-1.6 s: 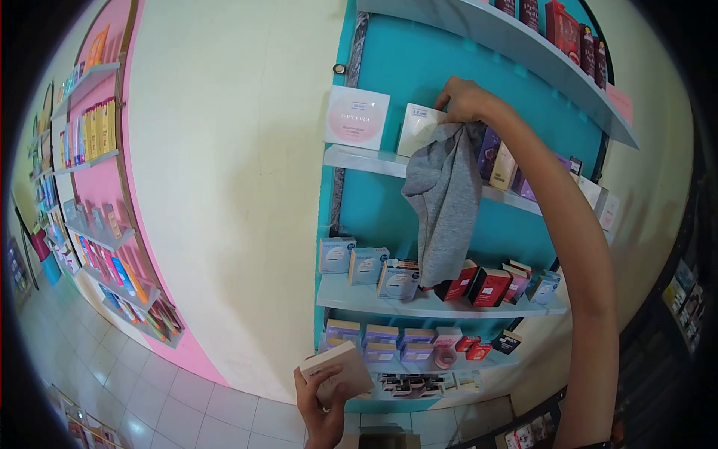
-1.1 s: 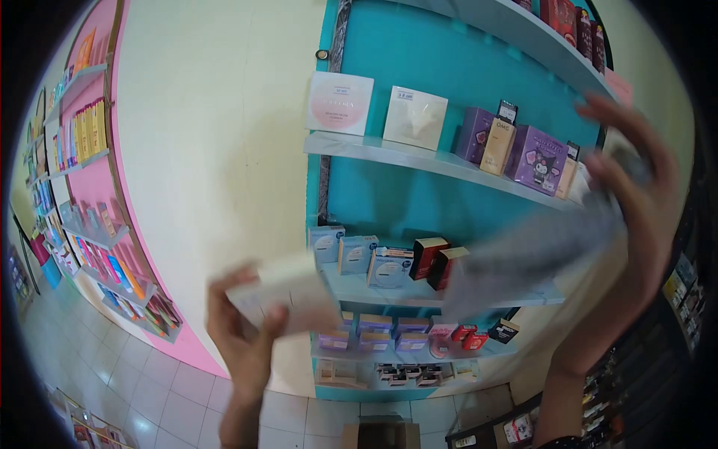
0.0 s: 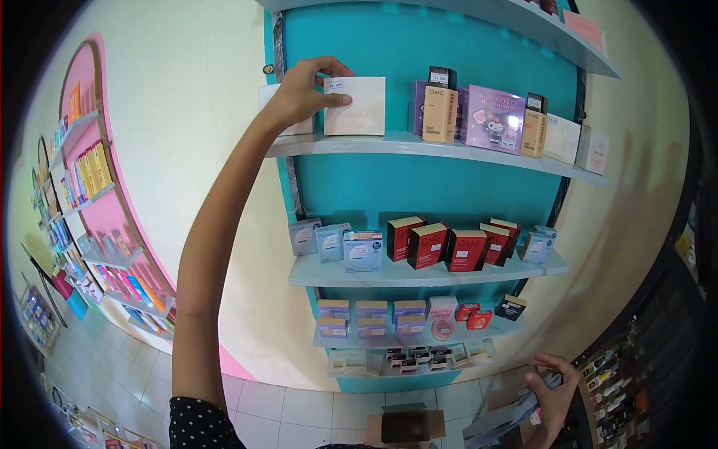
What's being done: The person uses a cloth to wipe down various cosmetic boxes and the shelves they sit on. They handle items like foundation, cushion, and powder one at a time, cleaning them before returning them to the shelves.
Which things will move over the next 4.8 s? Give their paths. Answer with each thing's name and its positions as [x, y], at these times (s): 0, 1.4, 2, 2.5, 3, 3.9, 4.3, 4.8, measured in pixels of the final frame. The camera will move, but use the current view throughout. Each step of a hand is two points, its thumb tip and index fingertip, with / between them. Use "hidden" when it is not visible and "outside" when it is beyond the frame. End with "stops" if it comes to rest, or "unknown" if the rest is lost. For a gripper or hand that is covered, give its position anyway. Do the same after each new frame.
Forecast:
grey cloth: [505, 418] [522, 427] [526, 432] [518, 401] [518, 396] [529, 392] [526, 401] [521, 405]
beige and black foundation box: [440, 108] [473, 333] [500, 433] [501, 394] [506, 391] [513, 389] [507, 394] [509, 394]
left hand: [348, 100]/[346, 79] [490, 344]/[474, 325] [502, 447]/[499, 433] [510, 389]/[510, 388] [504, 389]/[506, 383] [517, 389]/[514, 382] [516, 386]/[506, 376] [512, 386]/[501, 375]
right hand: [525, 380]/[542, 360] [529, 419]/[527, 411] [535, 435]/[530, 418] [515, 414]/[518, 405] [505, 419]/[511, 404] [515, 413]/[528, 392] [528, 404]/[520, 395] [520, 407]/[512, 399]

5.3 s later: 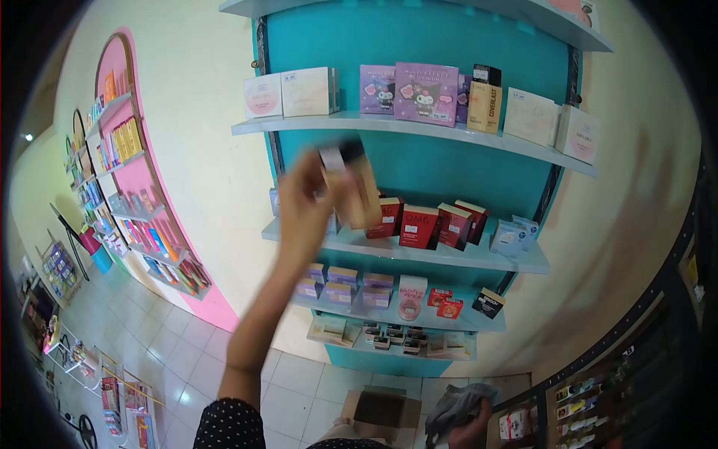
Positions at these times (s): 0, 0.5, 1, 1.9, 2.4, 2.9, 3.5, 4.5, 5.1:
grey cloth: [455, 409] [443, 394] [438, 391] [439, 392] [438, 395] [445, 400] [443, 395] [462, 368] [464, 367]
beige and black foundation box: [352, 184] [355, 86] stops
purple cartoon cushion box: [426, 94] [426, 94] [426, 94] [426, 94] [426, 94] [427, 75] [427, 373] [436, 365] [436, 383]
left hand: [350, 175]/[339, 158] [359, 68]/[357, 51] [360, 71]/[357, 55] [363, 66]/[359, 51] [420, 84]/[423, 48] [426, 68]/[421, 45] [417, 366]/[409, 359] [427, 369]/[430, 357] [430, 381]/[431, 368]
right hand: [483, 403]/[477, 392] [479, 382]/[465, 389] [469, 382]/[456, 387] [470, 383]/[455, 390] [444, 391]/[460, 380] [465, 400]/[469, 391] [454, 405]/[455, 387] [426, 409]/[438, 380] [448, 398]/[457, 369]

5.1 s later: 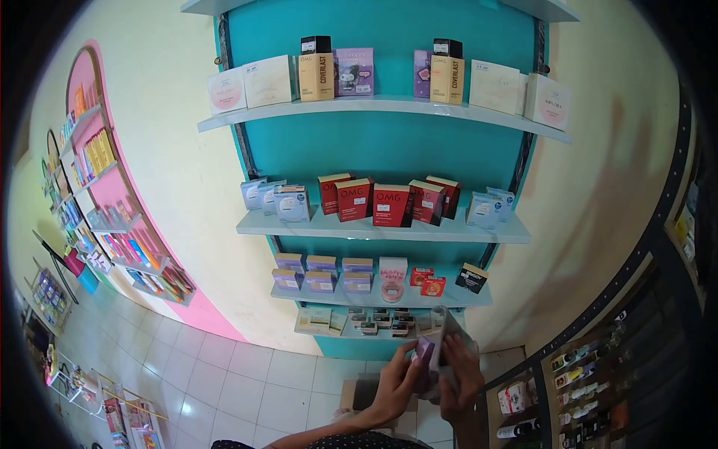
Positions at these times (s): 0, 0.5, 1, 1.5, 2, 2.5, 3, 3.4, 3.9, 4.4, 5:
grey cloth: [452, 342] [447, 394] [460, 373] [432, 372] [438, 367] [437, 370] [461, 275] [413, 151] [427, 155] [430, 163] [392, 155]
purple cartoon cushion box: [426, 361] [430, 374] [426, 362] [410, 362] [416, 365] [411, 353] [386, 368] [371, 288] [355, 271] [358, 275] [359, 287]
left hand: [419, 360]/[419, 347] [425, 366]/[425, 348] [439, 365]/[404, 332] [425, 367]/[415, 339] [437, 376]/[427, 345] [428, 361]/[414, 338] [374, 366]/[434, 330] [329, 253]/[441, 242] [319, 225]/[426, 226] [330, 244]/[420, 222] [333, 256]/[423, 238]
right hand: [439, 376]/[444, 345] [458, 372]/[454, 372] [445, 373]/[456, 366] [429, 394]/[425, 374] [437, 389]/[428, 375] [424, 388]/[427, 373] [506, 231]/[479, 219] [375, 31]/[382, 15] [382, 86]/[392, 85] [391, 85]/[400, 87] [385, 87]/[385, 85]

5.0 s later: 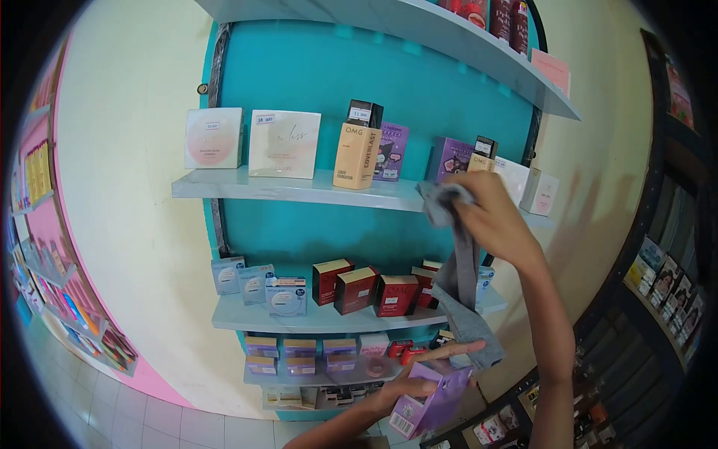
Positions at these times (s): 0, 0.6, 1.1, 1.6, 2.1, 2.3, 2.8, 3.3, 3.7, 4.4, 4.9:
grey cloth: [460, 275] [550, 401] [533, 411] [531, 410] [521, 417] [506, 422] [510, 407] [506, 408] [505, 414] [487, 425] [492, 425]
purple cartoon cushion box: [431, 400] [457, 175] [424, 162] [424, 161] [412, 158] stops
beige and black foundation box: [482, 157] [482, 157] [482, 157] [482, 157] [482, 157] [491, 176] [486, 390] [486, 398] [493, 398] [488, 165] [479, 171]
left hand: [432, 388]/[475, 344] [494, 167]/[442, 129] [459, 156]/[420, 132] [470, 154]/[418, 129] [504, 163]/[478, 139] [496, 163]/[486, 143] [497, 382]/[485, 366] [496, 399]/[485, 382] [507, 398]/[496, 382] [509, 145]/[488, 133] [504, 156]/[470, 141]
right hand: [460, 200]/[451, 192] [592, 378]/[568, 385] [563, 387]/[553, 395] [561, 389]/[552, 394] [538, 397]/[532, 398] [521, 409]/[520, 403] [526, 388]/[518, 378] [494, 417]/[496, 403] [498, 416]/[496, 409] [502, 423]/[507, 410] [507, 420]/[510, 414]

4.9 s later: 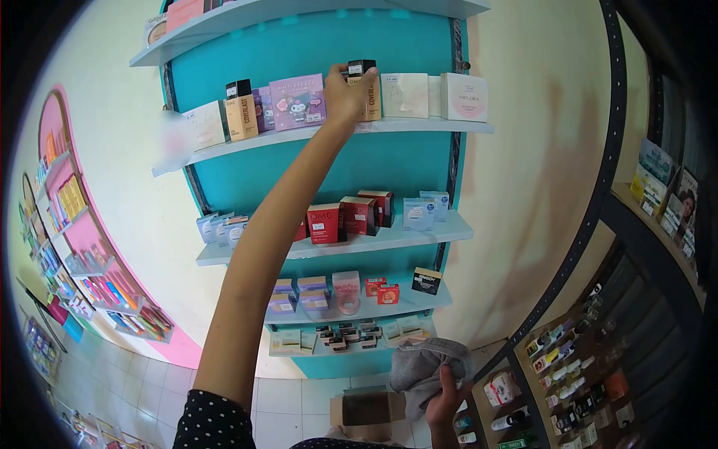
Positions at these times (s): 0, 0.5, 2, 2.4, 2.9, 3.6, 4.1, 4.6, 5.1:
grey cloth: [426, 370] [430, 369] [456, 371] [421, 380] [430, 382] [444, 368] [428, 384] [441, 385] [436, 382]
white square powder box with script lettering: [405, 95] [405, 95] [423, 354] [396, 352] [417, 368] [419, 358] [404, 125] [428, 61] [417, 83]
left hand: [377, 70]/[351, 69] [403, 95]/[373, 56] [412, 358]/[427, 339] [411, 374]/[379, 325] [417, 405]/[404, 329] [427, 395]/[402, 326] [440, 143]/[384, 87] [445, 52]/[424, 36] [422, 73]/[410, 52]
right hand: [444, 367]/[457, 362] [448, 364]/[460, 362] [432, 379]/[449, 351] [399, 375]/[408, 357] [439, 379]/[423, 348] [448, 380]/[424, 358] [465, 378]/[451, 363] [478, 384]/[466, 368] [469, 378]/[459, 364]

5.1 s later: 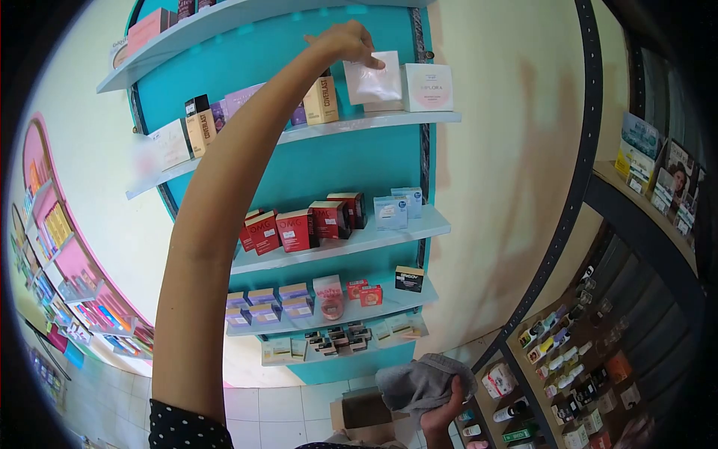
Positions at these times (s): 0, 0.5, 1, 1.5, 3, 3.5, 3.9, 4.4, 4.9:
grey cloth: [422, 384] [422, 381] [421, 381] [422, 380] [417, 365] [437, 365] [432, 358] [431, 385] [453, 361]
white square powder box with script lettering: [374, 77] [367, 91] stops
white box with pink circle: [429, 88] [429, 88] [429, 88] [429, 89] [400, 338] [403, 367] [400, 360] [425, 356] [459, 137]
left hand: [379, 67]/[366, 47] [375, 86]/[361, 69] [375, 84]/[362, 71] [421, 75]/[407, 56] [387, 358]/[381, 336] [382, 354]/[381, 341] [411, 370]/[383, 338] [423, 360]/[416, 327] [459, 137]/[449, 108]
right hand: [456, 377]/[445, 364] [458, 375]/[449, 362] [457, 374]/[445, 361] [458, 374]/[445, 362] [385, 375]/[397, 352] [439, 363]/[423, 356] [431, 370]/[411, 358] [426, 376]/[446, 356] [484, 360]/[470, 345]

